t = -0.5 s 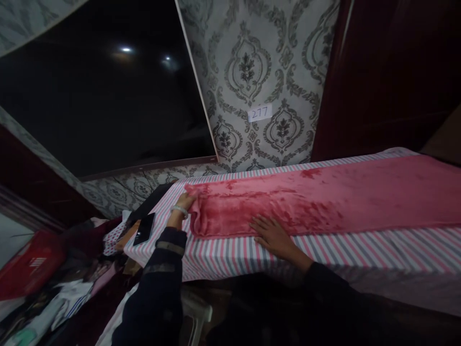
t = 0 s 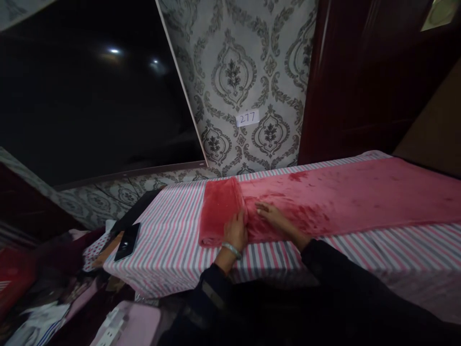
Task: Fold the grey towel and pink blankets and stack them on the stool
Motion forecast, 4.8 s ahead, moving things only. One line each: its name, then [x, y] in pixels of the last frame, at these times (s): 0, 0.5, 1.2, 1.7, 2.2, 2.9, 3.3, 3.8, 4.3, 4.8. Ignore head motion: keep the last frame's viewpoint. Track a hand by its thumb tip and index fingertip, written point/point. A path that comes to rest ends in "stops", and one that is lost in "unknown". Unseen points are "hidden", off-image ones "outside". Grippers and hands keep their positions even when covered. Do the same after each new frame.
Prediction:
pink fleece blanket: [313, 202] [309, 205] [322, 202] [325, 201] [325, 199] [316, 200] stops
left hand: [242, 228]/[243, 212] [236, 241]/[242, 224] [263, 244]/[269, 225] [270, 241]/[275, 220] [264, 225]/[268, 211] unknown
right hand: [256, 211]/[251, 205] [235, 192]/[234, 184] [259, 192]/[255, 182] [261, 191]/[257, 182] [259, 184]/[257, 178] [248, 188]/[252, 181] [249, 185]/[248, 179] [248, 189]/[247, 182] [250, 199]/[248, 191] [263, 208]/[259, 198]

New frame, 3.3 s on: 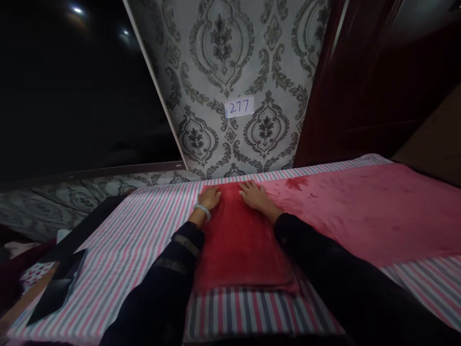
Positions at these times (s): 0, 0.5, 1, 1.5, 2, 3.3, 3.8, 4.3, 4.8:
pink fleece blanket: [324, 219] [324, 219] [324, 219] [324, 219] [337, 223] [312, 208] [263, 233] [267, 230] [256, 228]
left hand: [222, 194]/[222, 188] [229, 196]/[223, 189] [230, 217]/[226, 204] [236, 227]/[232, 210] [214, 221]/[208, 211] unknown
right hand: [239, 193]/[238, 185] [238, 198]/[236, 189] [241, 214]/[238, 202] [257, 228]/[252, 213] [306, 249]/[297, 230] [235, 210]/[228, 183] [181, 282]/[175, 256] [226, 248]/[224, 230] outside

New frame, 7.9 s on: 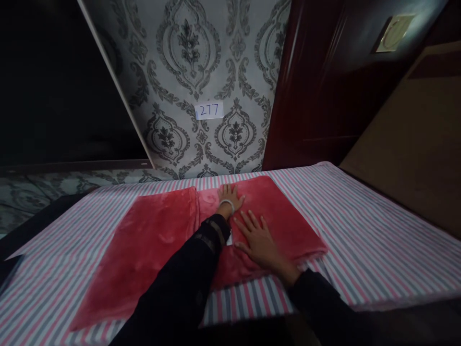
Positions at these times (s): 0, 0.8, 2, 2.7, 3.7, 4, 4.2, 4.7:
left hand: [244, 194]/[236, 183] [245, 196]/[234, 185] [267, 208]/[260, 195] [264, 236]/[255, 216] [190, 295]/[189, 264] [183, 286]/[191, 265] [186, 284]/[194, 267] [170, 265]/[174, 269]
right hand: [236, 235]/[235, 213] [251, 187]/[251, 179] [265, 196]/[258, 189] [262, 218]/[258, 205] [237, 246]/[233, 231] [198, 257]/[195, 238] [199, 254]/[194, 235] [209, 294]/[186, 277]

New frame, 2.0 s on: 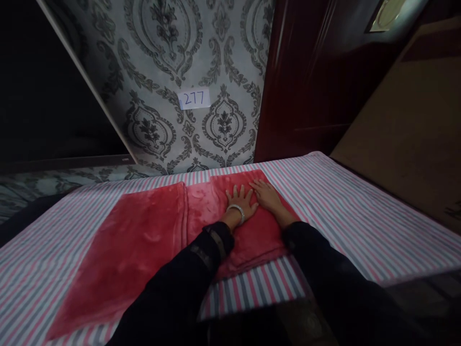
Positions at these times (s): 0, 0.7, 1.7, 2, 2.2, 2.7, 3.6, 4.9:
pink fleece blanket: [202, 226] [202, 226] [202, 226] [202, 226] [200, 229] [198, 237] stops
left hand: [257, 201]/[251, 189] [254, 230]/[245, 210] [178, 294]/[177, 263] [170, 286]/[179, 264] [174, 284]/[183, 265] [153, 267]/[159, 271] [147, 240]/[157, 241] [186, 281]/[190, 261]
right hand: [255, 189]/[249, 182] [252, 211]/[249, 199] [226, 242]/[222, 226] [187, 256]/[183, 236] [188, 252]/[183, 233] [198, 291]/[173, 276] [178, 256]/[186, 261] [194, 273]/[190, 277]

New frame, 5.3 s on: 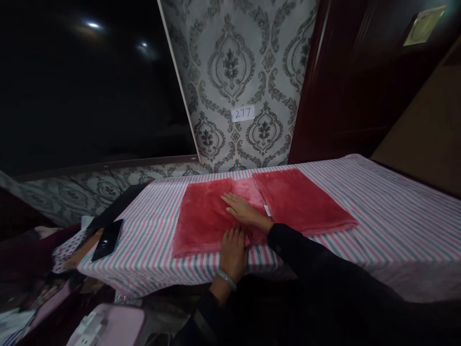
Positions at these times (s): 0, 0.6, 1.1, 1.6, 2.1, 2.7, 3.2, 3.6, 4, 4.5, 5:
left hand: [244, 244]/[245, 229] [252, 252]/[250, 231] [251, 249]/[249, 229] [243, 238]/[246, 224] [248, 241]/[252, 225] [252, 239]/[254, 225] [251, 239]/[253, 224] [250, 239]/[253, 224] [255, 249]/[257, 225] [254, 184]/[252, 190] [253, 174]/[248, 171]
right hand: [228, 209]/[222, 198] [222, 191]/[225, 182] [226, 193]/[229, 185] [231, 195]/[230, 188] unknown

